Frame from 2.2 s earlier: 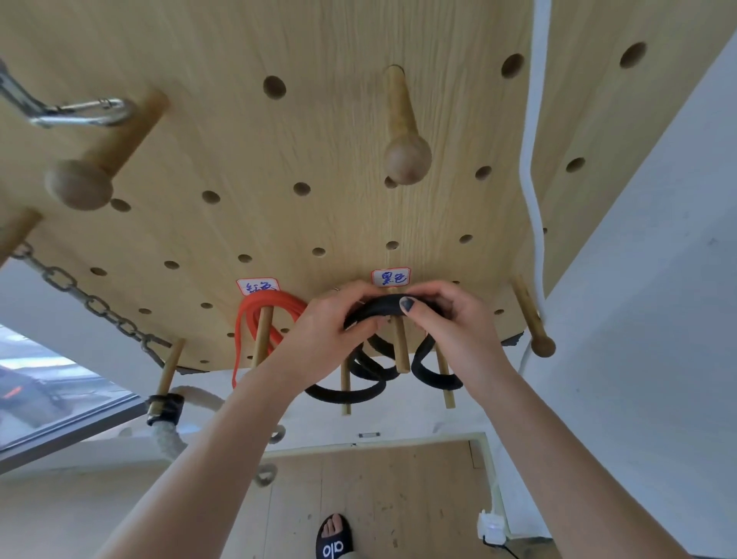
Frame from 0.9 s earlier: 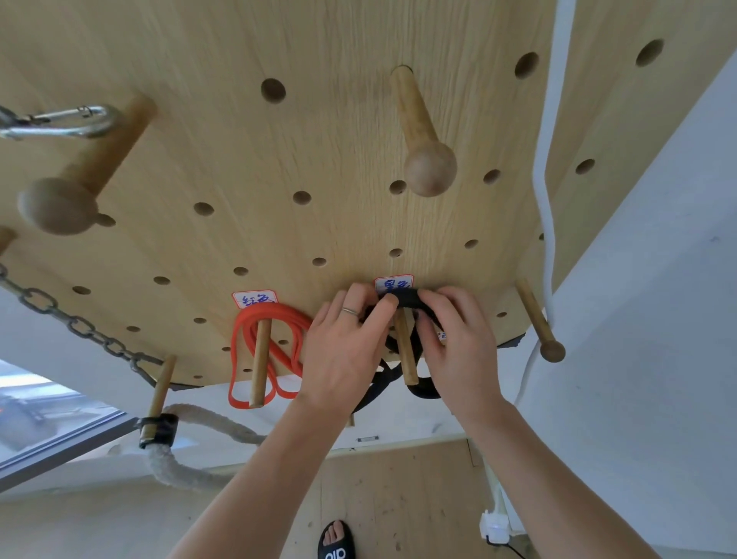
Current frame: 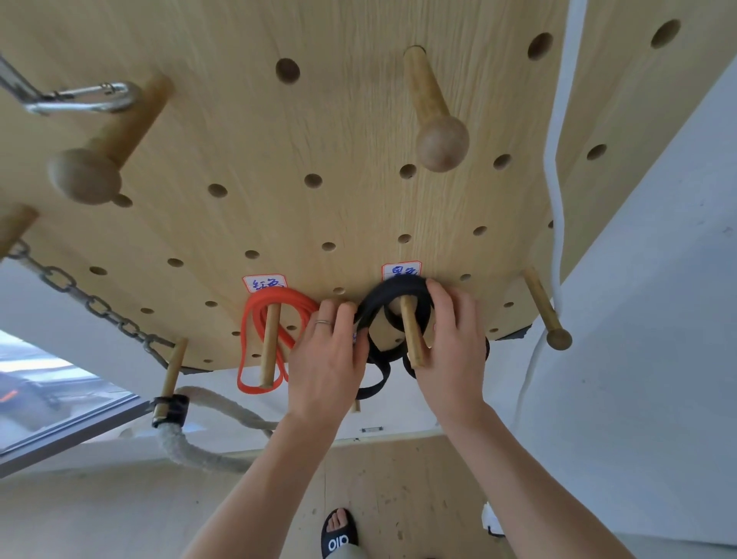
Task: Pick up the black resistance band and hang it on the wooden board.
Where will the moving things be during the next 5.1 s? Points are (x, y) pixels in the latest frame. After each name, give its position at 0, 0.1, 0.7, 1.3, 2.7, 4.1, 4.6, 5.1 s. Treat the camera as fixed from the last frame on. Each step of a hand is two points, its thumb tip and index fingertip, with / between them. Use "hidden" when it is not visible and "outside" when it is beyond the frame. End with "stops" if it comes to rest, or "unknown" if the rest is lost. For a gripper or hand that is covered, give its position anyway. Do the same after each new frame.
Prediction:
left hand: (358, 329)/(347, 321) (357, 331)/(349, 318) (355, 349)/(355, 323) (333, 342)/(333, 328) (383, 347)/(372, 339) (367, 344)/(362, 352) (405, 319)/(373, 328) (379, 329)/(370, 324)

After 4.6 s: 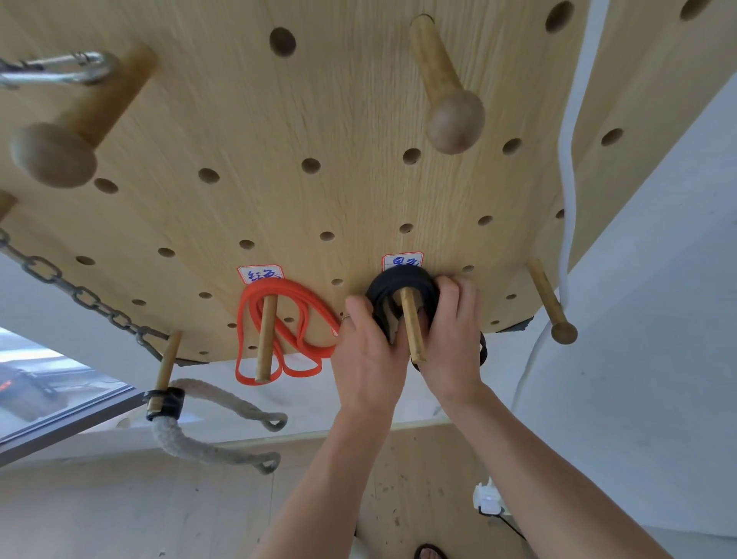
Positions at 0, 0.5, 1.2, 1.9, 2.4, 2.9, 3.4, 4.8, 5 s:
left hand: (405, 312)/(373, 320) (378, 322)/(369, 317) (365, 329)/(358, 316) (365, 330)/(362, 306) (364, 329)/(359, 305) (362, 328)/(359, 305) (361, 329)/(359, 305) (397, 318)/(368, 306) (367, 324)/(369, 288)
right hand: (416, 306)/(435, 282) (415, 308)/(436, 283) (429, 308)/(441, 288) (421, 326)/(432, 316) (408, 327)/(414, 332) (404, 332)/(414, 346) (425, 324)/(430, 327) (413, 330)/(436, 322) (406, 324)/(439, 323)

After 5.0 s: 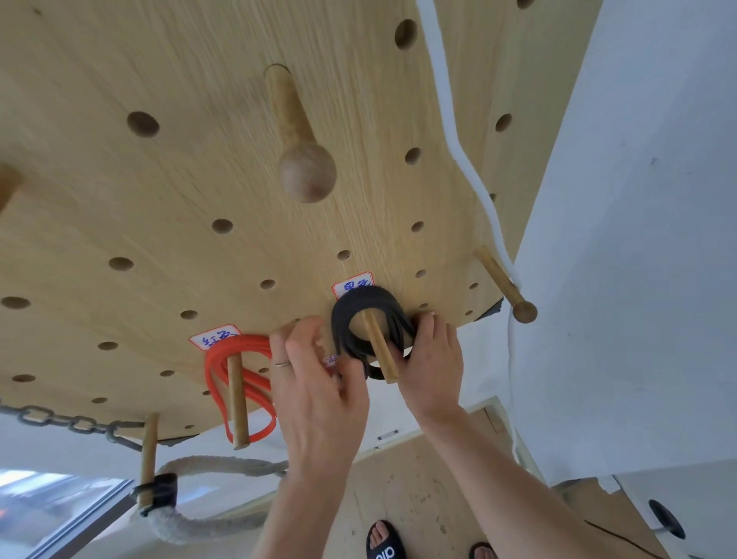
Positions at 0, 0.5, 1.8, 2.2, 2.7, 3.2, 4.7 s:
black resistance band: (368, 320) (387, 332) (395, 353) (396, 349) (363, 328) (369, 326) (370, 323)
left hand: (334, 357)/(324, 323) (375, 312)/(371, 297) (372, 310)/(398, 315) (390, 305)/(403, 313) (323, 319)/(325, 314) (353, 352)/(327, 343) (366, 337)/(333, 336)
right hand: (383, 339)/(415, 329) (392, 339)/(410, 325) (391, 375)/(405, 356) (392, 371)/(390, 365) (381, 368)/(379, 363) (379, 377)/(383, 370) (391, 361)/(394, 375)

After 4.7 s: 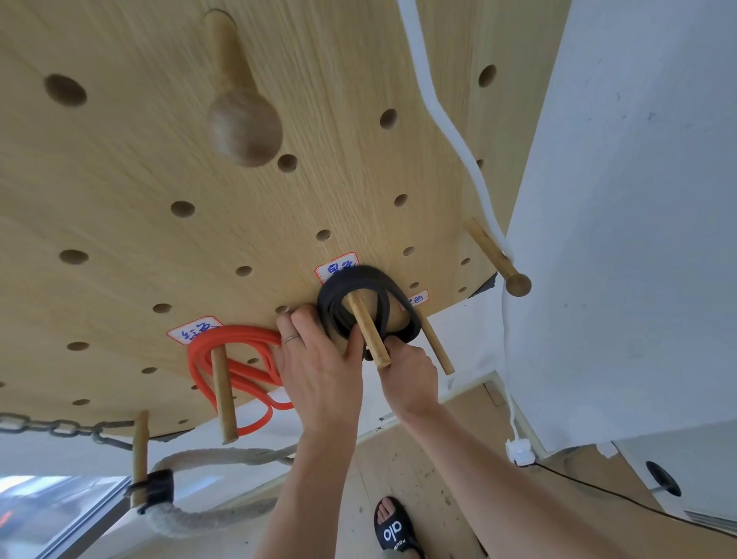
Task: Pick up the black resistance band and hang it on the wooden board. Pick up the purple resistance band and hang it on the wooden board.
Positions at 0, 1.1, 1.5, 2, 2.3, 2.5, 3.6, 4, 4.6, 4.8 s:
left hand: (356, 321)/(321, 322) (337, 329)/(331, 281) (325, 327)/(336, 281) (321, 426)/(327, 396) outside outside outside outside outside outside
right hand: (385, 344)/(388, 358) (402, 311)/(407, 294) (383, 293)/(384, 280) (385, 364)/(391, 352) (359, 542)/(353, 533) outside outside outside outside outside

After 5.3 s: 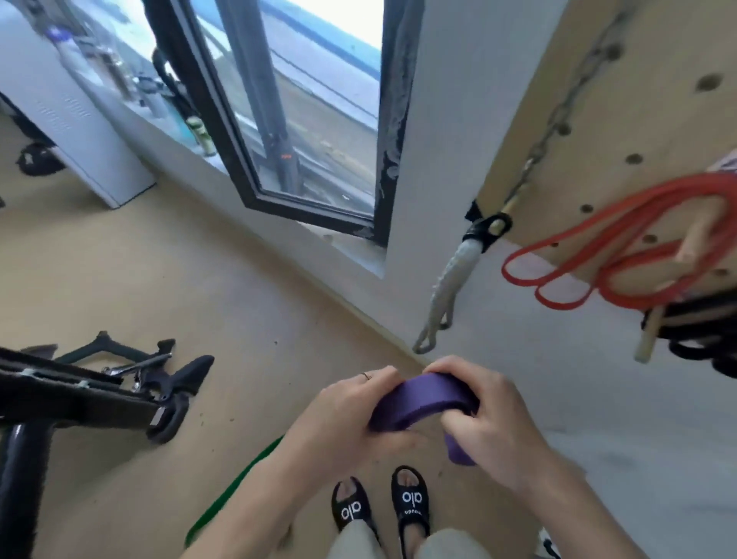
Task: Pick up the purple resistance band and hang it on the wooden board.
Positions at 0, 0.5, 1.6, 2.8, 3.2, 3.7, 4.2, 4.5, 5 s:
purple resistance band: (421, 403) (607, 434) (618, 389) (618, 379) (611, 378) (607, 375) (584, 382) (577, 378) (580, 370)
left hand: (421, 436)/(392, 407) (727, 482)/(707, 439) outside outside outside outside outside outside outside
right hand: (450, 418)/(419, 393) outside outside outside outside outside outside outside outside

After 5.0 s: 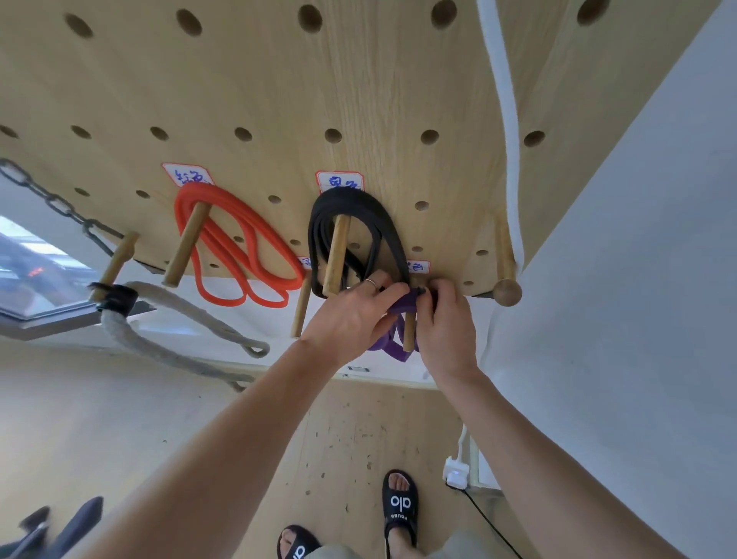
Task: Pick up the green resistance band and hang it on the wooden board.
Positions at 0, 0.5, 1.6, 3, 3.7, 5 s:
purple resistance band: (398, 320) (444, 316) stops
green resistance band: outside outside outside (53, 506) (235, 398) (287, 314)
left hand: (390, 312)/(401, 291) (214, 453)/(217, 450) outside (45, 533)/(27, 521) (241, 409)/(235, 371) (273, 315)/(282, 294)
right hand: (426, 290)/(423, 293) (242, 408)/(231, 391) outside/(175, 558) (57, 508)/(15, 505) (248, 409)/(216, 365) (313, 288)/(324, 292)

